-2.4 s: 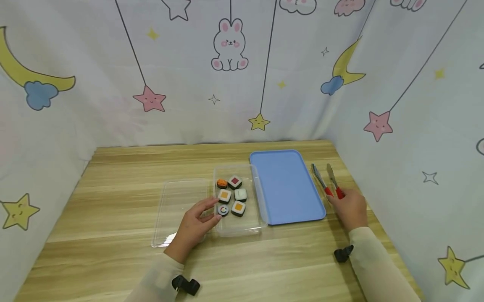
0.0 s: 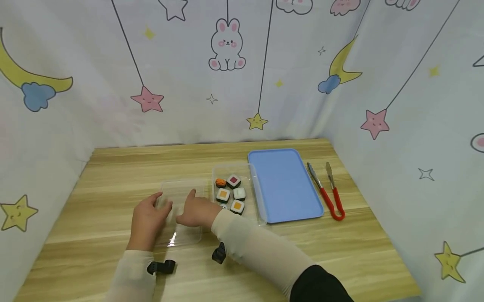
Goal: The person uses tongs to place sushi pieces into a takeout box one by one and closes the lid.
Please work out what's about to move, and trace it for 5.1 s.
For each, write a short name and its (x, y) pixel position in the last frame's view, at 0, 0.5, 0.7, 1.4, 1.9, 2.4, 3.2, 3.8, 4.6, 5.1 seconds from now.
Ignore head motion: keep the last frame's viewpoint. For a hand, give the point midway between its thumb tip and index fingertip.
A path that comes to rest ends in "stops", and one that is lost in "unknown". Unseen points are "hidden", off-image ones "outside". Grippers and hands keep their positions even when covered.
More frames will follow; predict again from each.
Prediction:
clear plastic lid: (178, 212) (176, 209) (175, 207) (191, 193) (210, 185) (218, 179) (225, 167) (230, 165) (235, 178) (236, 188)
left hand: (164, 196) (159, 193) (156, 192) (168, 185) (182, 176) (192, 169) (199, 165) (203, 171) (208, 181) (208, 187)
right hand: (183, 201) (183, 193) (186, 188) (210, 180) (226, 171) (234, 170) (245, 166) (249, 169) (252, 172) (253, 176)

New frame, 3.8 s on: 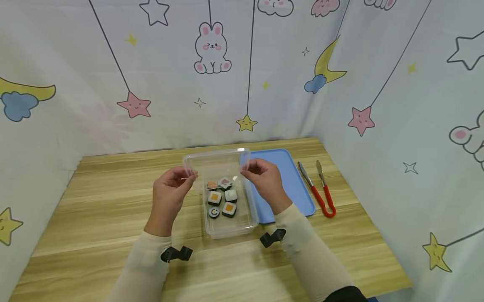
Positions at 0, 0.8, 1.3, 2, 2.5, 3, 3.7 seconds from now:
clear plastic lid: (219, 167) (224, 181) (227, 190) (229, 198) stops
left hand: (192, 175) (198, 184) (198, 190) (202, 197) (203, 199) (207, 203) (215, 188)
right hand: (238, 171) (241, 173) (243, 177) (244, 184) (246, 185) (242, 188) (230, 180)

